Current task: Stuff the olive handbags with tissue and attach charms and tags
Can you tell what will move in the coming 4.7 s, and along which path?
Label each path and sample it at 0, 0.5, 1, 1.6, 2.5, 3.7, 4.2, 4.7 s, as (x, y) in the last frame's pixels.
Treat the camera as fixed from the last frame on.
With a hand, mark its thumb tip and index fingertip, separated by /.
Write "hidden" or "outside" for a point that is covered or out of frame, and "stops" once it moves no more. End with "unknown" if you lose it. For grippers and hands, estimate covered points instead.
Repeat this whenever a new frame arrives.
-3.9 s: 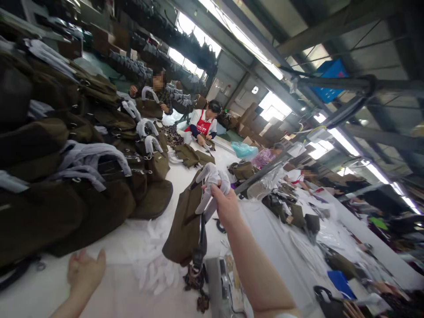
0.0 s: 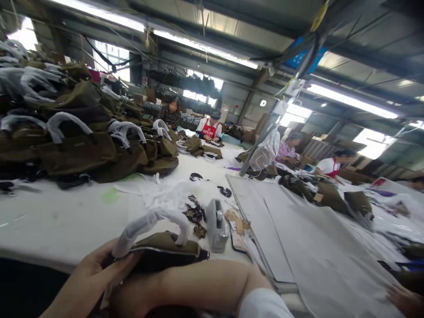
olive handbag with wrapped handles: (159, 269) (154, 266) (146, 276) (149, 276) (132, 272) hidden hidden outside
small light green label: hidden hidden hidden hidden hidden hidden (107, 198) (55, 237)
left hand: (134, 254)/(139, 240) (130, 255)/(133, 251) (131, 253)/(131, 248) (133, 252)/(131, 247) (116, 247)/(114, 241) unknown

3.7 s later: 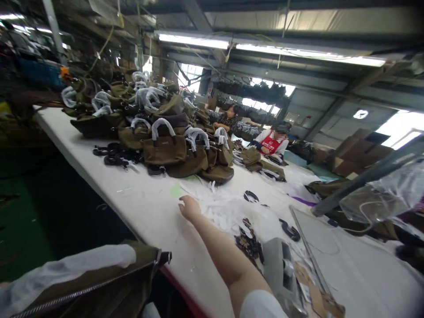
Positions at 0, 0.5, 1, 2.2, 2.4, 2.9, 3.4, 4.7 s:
olive handbag with wrapped handles: hidden hidden outside outside outside outside outside (198, 288)
small light green label: hidden (176, 194) (155, 233) hidden hidden hidden hidden hidden
right hand: (182, 203)/(181, 198) (179, 202)/(179, 202) (165, 231)/(160, 226) outside outside outside outside (218, 241)/(223, 253)

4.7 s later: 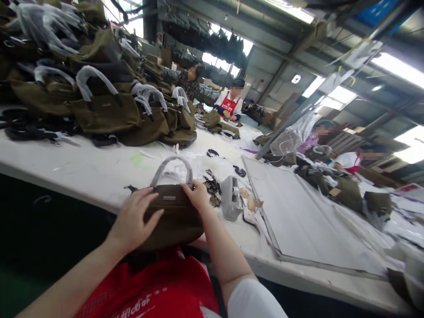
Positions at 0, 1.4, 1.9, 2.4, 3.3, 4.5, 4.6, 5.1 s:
olive handbag with wrapped handles: (170, 216) (162, 207) stops
leopard-print charm with metal ring: hidden (213, 187) (211, 187) (213, 183) (160, 232) (166, 230) (171, 240) (142, 262)
left hand: (155, 210)/(153, 195) (166, 236)/(170, 223) (163, 232)/(165, 225) (159, 229)/(161, 225) (166, 216)/(166, 224) (163, 221)/(170, 225) (165, 217)/(169, 226) (103, 241)/(112, 250)
right hand: (182, 184)/(188, 192) (217, 194)/(217, 188) (216, 192)/(215, 189) (225, 173)/(224, 174) (204, 193)/(203, 190) (172, 211)/(170, 223) (171, 209)/(169, 221) (169, 250)/(170, 266)

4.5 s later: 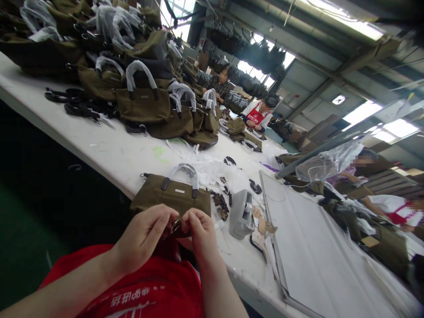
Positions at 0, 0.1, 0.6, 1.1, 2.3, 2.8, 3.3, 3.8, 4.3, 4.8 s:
leopard-print charm with metal ring: (175, 230) (177, 242) (144, 252) (138, 252) (164, 221) (153, 226) (159, 229) (162, 238) (198, 214) (199, 216)
left hand: (175, 221)/(181, 227) (177, 217)/(179, 227) (116, 222)/(121, 232) (129, 244)/(132, 244) (162, 227)/(156, 234) (146, 213)/(147, 215) (150, 217)/(160, 208) (168, 205)/(164, 217) (199, 174)/(195, 182) (203, 183)/(197, 184)
right hand: (185, 212)/(180, 223) (184, 210)/(179, 221) (171, 249)/(168, 266) (142, 250)/(140, 254) (167, 224)/(161, 212) (167, 223)/(161, 212) (163, 209)/(154, 211) (175, 211)/(168, 221) (207, 197)/(205, 205) (208, 202)/(208, 207)

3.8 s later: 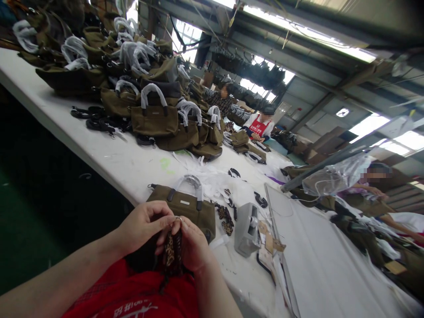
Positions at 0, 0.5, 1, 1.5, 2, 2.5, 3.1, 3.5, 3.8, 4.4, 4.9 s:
olive handbag with wrapped handles: (182, 215) (178, 219) (176, 219) (174, 229) (174, 239) (174, 241) (176, 244) (177, 247) (179, 247) (193, 250) (201, 251)
leopard-print charm with metal ring: (170, 249) (204, 227) (204, 229) (206, 235) (198, 227) (191, 236) (195, 247) (196, 249) (196, 244) (203, 238) (204, 239)
left hand: (177, 217)/(173, 228) (204, 187)/(200, 194) (208, 195)/(201, 196) (201, 197)/(195, 198) (199, 215)/(197, 208) (192, 215)/(196, 210) (200, 214)/(198, 211) (202, 211)/(196, 208) (206, 210)/(199, 207) (205, 211)/(201, 215) (211, 218)/(198, 215)
right hand: (183, 223)/(175, 232) (213, 210)/(211, 218) (213, 215)/(213, 221) (208, 218)/(204, 222) (194, 221)/(199, 218) (198, 220)/(194, 226) (198, 228)/(196, 235) (195, 229)/(194, 235) (195, 226)/(195, 230) (208, 221)/(207, 225) (212, 224)/(208, 232)

